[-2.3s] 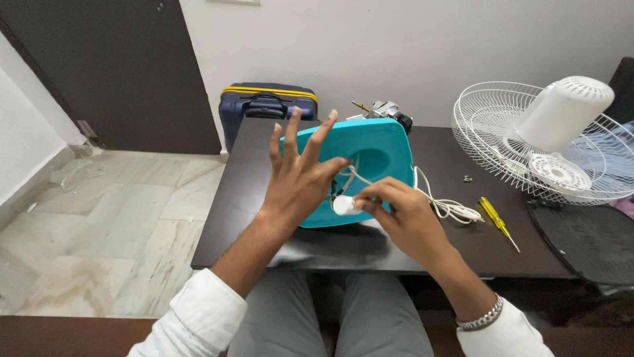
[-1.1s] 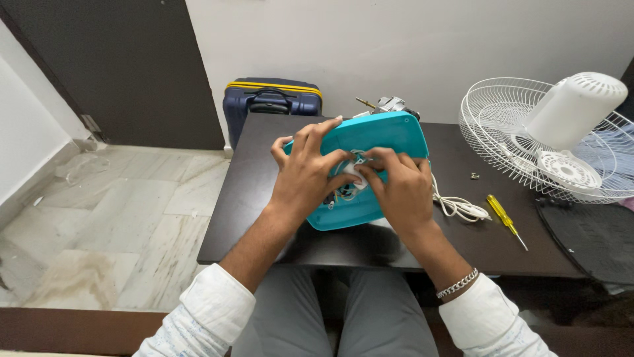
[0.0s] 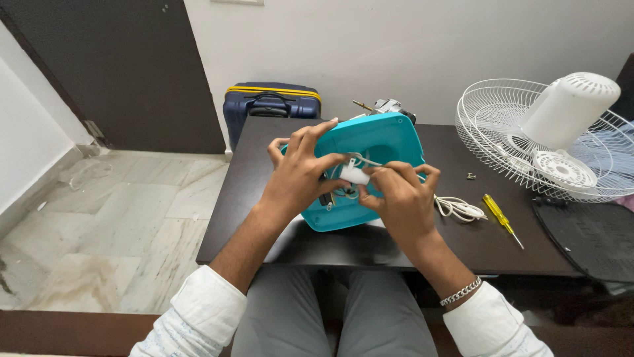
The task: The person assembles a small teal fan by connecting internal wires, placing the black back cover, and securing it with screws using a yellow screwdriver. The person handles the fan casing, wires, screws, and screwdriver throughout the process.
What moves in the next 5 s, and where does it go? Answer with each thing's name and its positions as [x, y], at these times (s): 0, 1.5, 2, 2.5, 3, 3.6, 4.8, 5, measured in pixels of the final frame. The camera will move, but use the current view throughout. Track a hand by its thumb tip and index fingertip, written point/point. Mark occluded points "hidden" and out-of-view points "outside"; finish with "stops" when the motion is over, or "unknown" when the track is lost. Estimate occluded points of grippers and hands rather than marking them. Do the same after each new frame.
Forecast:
right hand: [358, 185]/[370, 180] [362, 185]/[365, 171] [360, 185]/[363, 171] [387, 216]/[394, 212] [509, 304]/[513, 302] [599, 265]/[583, 234] [546, 246]/[548, 234] [549, 245]/[552, 235]

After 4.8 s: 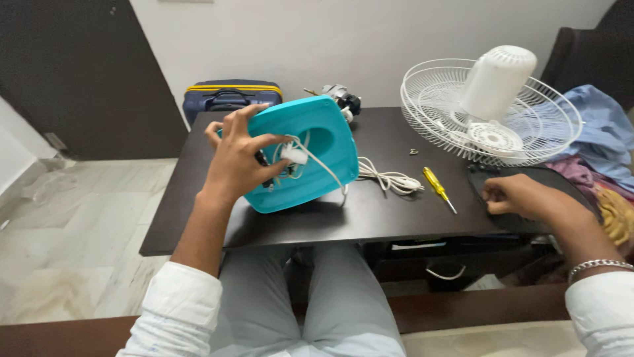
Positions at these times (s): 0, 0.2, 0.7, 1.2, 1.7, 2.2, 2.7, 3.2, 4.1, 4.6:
small metal screw: hidden hidden hidden [312, 154] [295, 148] [296, 151] [291, 146] [288, 141] hidden hidden
right hand: [483, 209]/[485, 198] [486, 209]/[489, 199] [468, 182]/[466, 171] [317, 166]/[317, 154] [301, 159]/[299, 148] [300, 161]/[299, 151] [292, 156]/[296, 147] [291, 148]/[295, 141] stops

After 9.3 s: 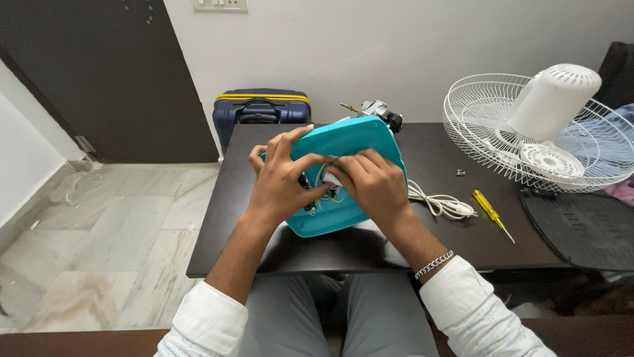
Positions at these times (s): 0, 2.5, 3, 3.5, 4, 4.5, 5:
white cylindrical capacitor with wires: [331, 178] [343, 182] [342, 179] [334, 175] [334, 177] [338, 177] [340, 176]

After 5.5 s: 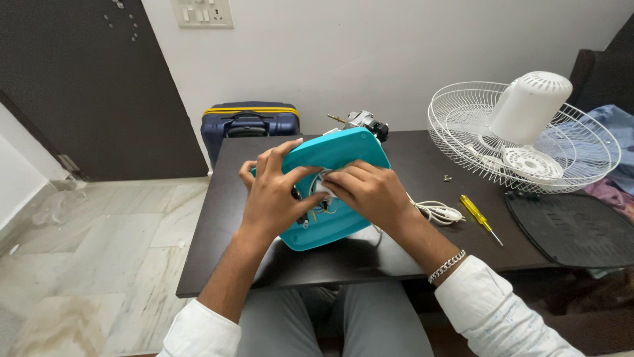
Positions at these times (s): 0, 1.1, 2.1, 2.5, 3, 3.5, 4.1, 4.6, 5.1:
yellow screwdriver: [478, 217] [478, 217] [471, 211] [416, 195] [337, 200] [336, 198] [335, 203] [334, 209] [334, 230]
left hand: [328, 201]/[318, 174] [331, 201]/[324, 181] [329, 204]/[327, 187] [326, 201]/[321, 177] [326, 201]/[323, 178] [327, 202]/[323, 178] [326, 188]/[320, 184] [321, 191]/[321, 185] [323, 195]/[323, 186]
right hand: [327, 187]/[330, 178] [339, 187]/[345, 179] [457, 200]/[465, 190] [407, 202]/[420, 187] [329, 200]/[343, 202] [329, 197]/[344, 203] [312, 210]/[319, 196] [333, 209]/[311, 197] [321, 235]/[301, 227]

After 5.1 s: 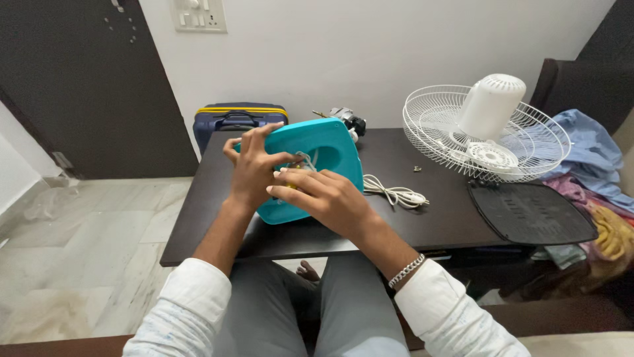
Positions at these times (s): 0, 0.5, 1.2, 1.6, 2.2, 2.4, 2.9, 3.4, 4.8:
right hand: [290, 197]/[271, 186] [283, 203]/[275, 182] [290, 195]/[276, 185] [288, 192]/[276, 188] [295, 200]/[283, 195] [294, 198]/[279, 191] [301, 195]/[290, 189] [301, 196]/[288, 187] [300, 202]/[283, 193]

